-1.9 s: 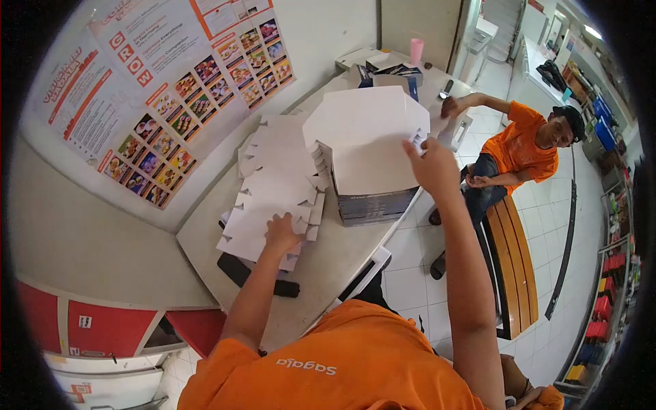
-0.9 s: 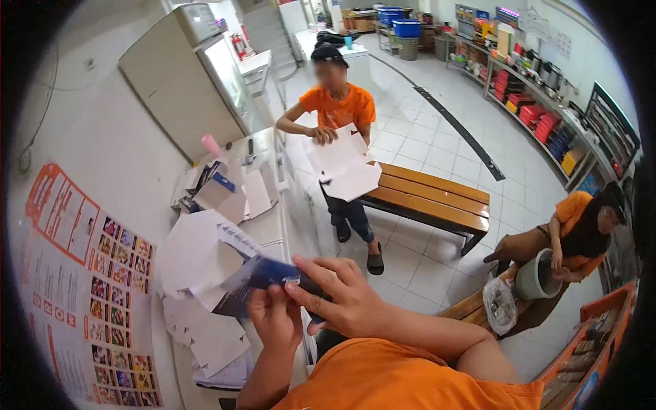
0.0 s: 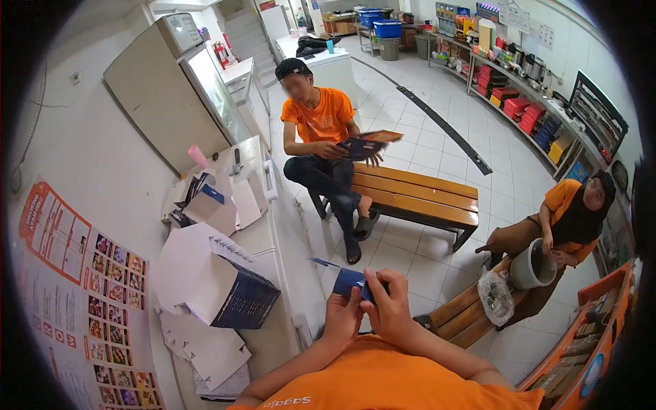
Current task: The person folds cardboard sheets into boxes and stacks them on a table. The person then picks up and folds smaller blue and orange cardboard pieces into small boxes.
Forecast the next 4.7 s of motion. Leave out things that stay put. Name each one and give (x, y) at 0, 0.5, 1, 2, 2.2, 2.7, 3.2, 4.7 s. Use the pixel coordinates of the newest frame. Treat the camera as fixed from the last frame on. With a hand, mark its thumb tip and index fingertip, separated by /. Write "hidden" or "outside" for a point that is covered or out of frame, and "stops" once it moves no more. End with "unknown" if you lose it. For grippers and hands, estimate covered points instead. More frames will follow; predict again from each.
blue and orange cardboard box, white inside: (348, 283) (340, 277) (341, 285) (357, 327) (366, 292) (367, 273) (331, 282) (321, 328)
left hand: (353, 283)/(360, 279) (350, 288)/(354, 280) (343, 292)/(351, 290) (349, 322)/(339, 299) (332, 302)/(293, 278) (342, 289)/(347, 281) (335, 285)/(339, 277) (331, 356)/(302, 330)
right hand: (356, 304)/(362, 277) (359, 295)/(355, 276) (356, 299)/(350, 280) (364, 342)/(357, 312) (383, 304)/(393, 277) (359, 320)/(363, 308) (353, 309)/(359, 307) (336, 298)/(337, 281)

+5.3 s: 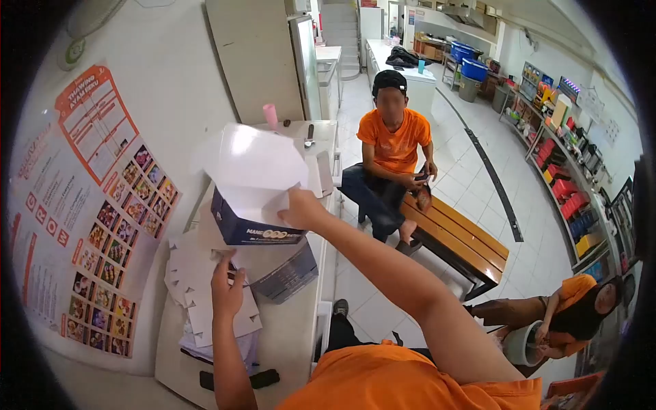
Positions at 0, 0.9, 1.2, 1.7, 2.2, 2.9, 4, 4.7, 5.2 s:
blue and orange cardboard box, white inside: (256, 195) (255, 231) (258, 234) (267, 226) stops
blue and orange cardboard box, white inside: (205, 287) (205, 287) (205, 287) (210, 297) (212, 295) (199, 278) (402, 289) (400, 311) (423, 285)
left hand: (244, 268)/(235, 252) (239, 281)/(244, 265) (240, 285)/(218, 269) (256, 302)/(233, 293) (236, 304)/(235, 305) (224, 292)/(208, 271) (388, 289)/(388, 280) (406, 312)/(399, 283) (404, 289)/(402, 277)
right hand: (278, 209)/(289, 193) (288, 210)/(288, 206) (284, 217)/(291, 214) (378, 367)/(373, 370) (399, 321)/(391, 318) (376, 337)/(372, 302) (434, 310)/(445, 283) (410, 338)/(421, 309) (430, 321)/(445, 303)

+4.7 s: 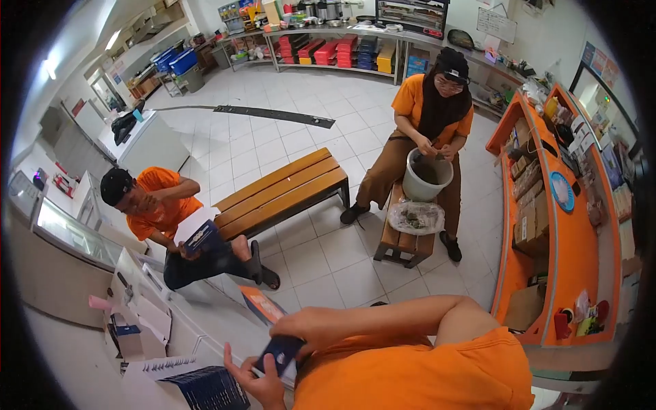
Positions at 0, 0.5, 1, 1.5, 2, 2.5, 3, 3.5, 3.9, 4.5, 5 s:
blue and orange cardboard box, white inside: (275, 343) (258, 315) (231, 357) (238, 340) (282, 345) (235, 334) (212, 362) (158, 403) (166, 407) stops
left hand: (267, 353)/(240, 341) (243, 345)/(236, 333) (230, 344)/(227, 346) (250, 349)/(248, 347) (275, 366)/(250, 348) (277, 348)/(236, 345) outside/(188, 409) outside outside outside outside
right hand: (301, 356)/(275, 335) (283, 345)/(272, 323) (245, 341)/(251, 333) (261, 359)/(251, 339) (283, 355)/(276, 345) (252, 322)/(244, 315) (215, 354)/(199, 341) (158, 385)/(151, 373) (156, 376)/(156, 373) (155, 374)/(155, 370) (156, 378)/(158, 375)

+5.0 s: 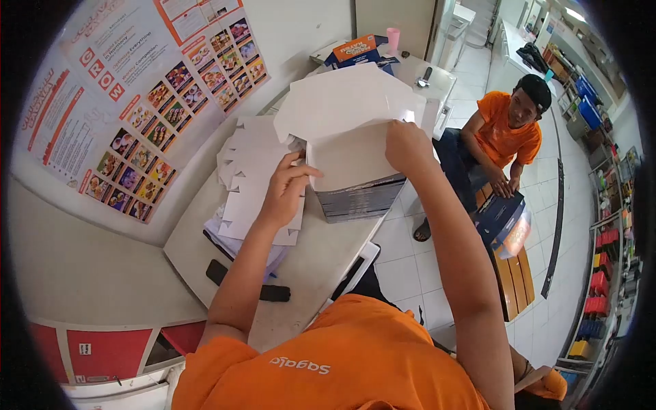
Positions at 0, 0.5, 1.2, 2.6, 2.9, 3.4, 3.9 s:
blue and orange cardboard box, white inside: (351, 141) (445, 191) stops
blue and orange cardboard box, white inside: (258, 184) (264, 190) hidden (473, 288) (461, 289) (458, 296) (464, 296)
left hand: (306, 181)/(320, 171) (303, 216)/(287, 201) (285, 139)/(291, 136) (481, 309)/(480, 308) (466, 304)/(466, 305) (467, 302)/(469, 300) (457, 318)/(471, 307)
right hand: (393, 134)/(394, 136) (391, 133)/(410, 134) (493, 289)/(499, 286) (477, 327)/(498, 314) (468, 321)/(485, 306) (455, 339)/(465, 315) (460, 315)/(489, 306)

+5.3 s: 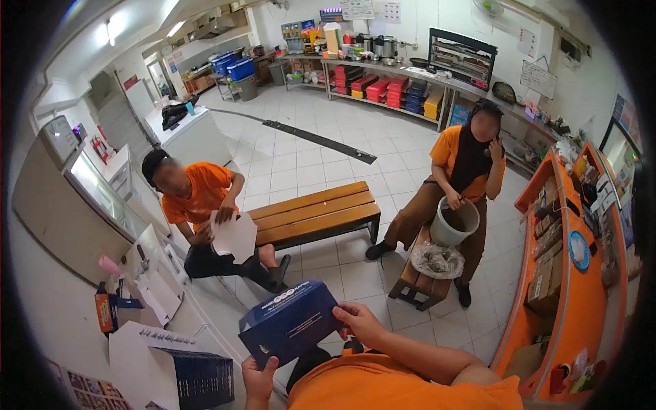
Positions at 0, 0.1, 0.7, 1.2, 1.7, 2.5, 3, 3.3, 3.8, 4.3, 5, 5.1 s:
blue and orange cardboard box, white inside: (290, 323) (288, 325) (268, 335) (286, 330) (308, 363) (299, 322) (305, 332) (319, 334) (324, 338) (292, 310) (141, 310) (140, 329)
left hand: (274, 353)/(257, 338) (279, 350)/(278, 348) (262, 336)/(265, 326) (290, 344)/(291, 348) (302, 361)/(275, 332) (321, 361)/(290, 334) (312, 347)/(292, 312) (313, 345)/(298, 316) (327, 362)/(313, 321) (326, 341)/(312, 319) outside (165, 408)/(145, 403)
right hand: (333, 312)/(328, 307) (327, 315)/(329, 305) (286, 340)/(286, 332) (289, 338)/(286, 318) (306, 355)/(305, 347) (301, 320)/(299, 310) (333, 322)/(340, 321) (348, 324)/(350, 323) (341, 314)/(341, 310) (334, 306)/(345, 298) (149, 335)/(148, 325) (146, 347)/(144, 330)

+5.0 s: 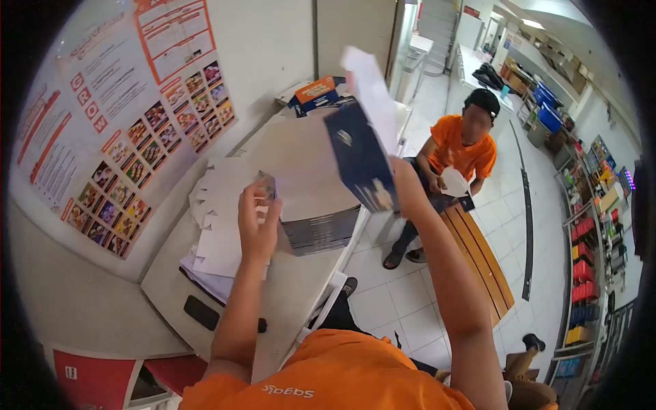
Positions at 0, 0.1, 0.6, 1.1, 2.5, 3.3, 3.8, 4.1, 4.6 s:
blue and orange cardboard box, white inside: (364, 138) (337, 140) (322, 168) (319, 172) (286, 175) hidden hidden hidden hidden
blue and orange cardboard box, white inside: (223, 217) (223, 217) (223, 217) (223, 217) (201, 211) (478, 286) (497, 321) (457, 340) (456, 336)
left hand: (280, 203)/(265, 180) (279, 199)/(271, 171) (276, 204)/(272, 187) (272, 212)/(279, 190) (182, 184)/(175, 184) (468, 301)/(468, 298) (476, 323)/(476, 320) (439, 334)/(445, 327) (444, 318)/(456, 279)
right hand: (376, 169)/(381, 163) (349, 163)/(363, 155) (355, 169)/(354, 159) (350, 169)/(353, 165) (469, 308)/(470, 307) (452, 327)/(477, 309) (473, 351)/(496, 341) (447, 356)/(450, 345) (450, 357)/(467, 343)

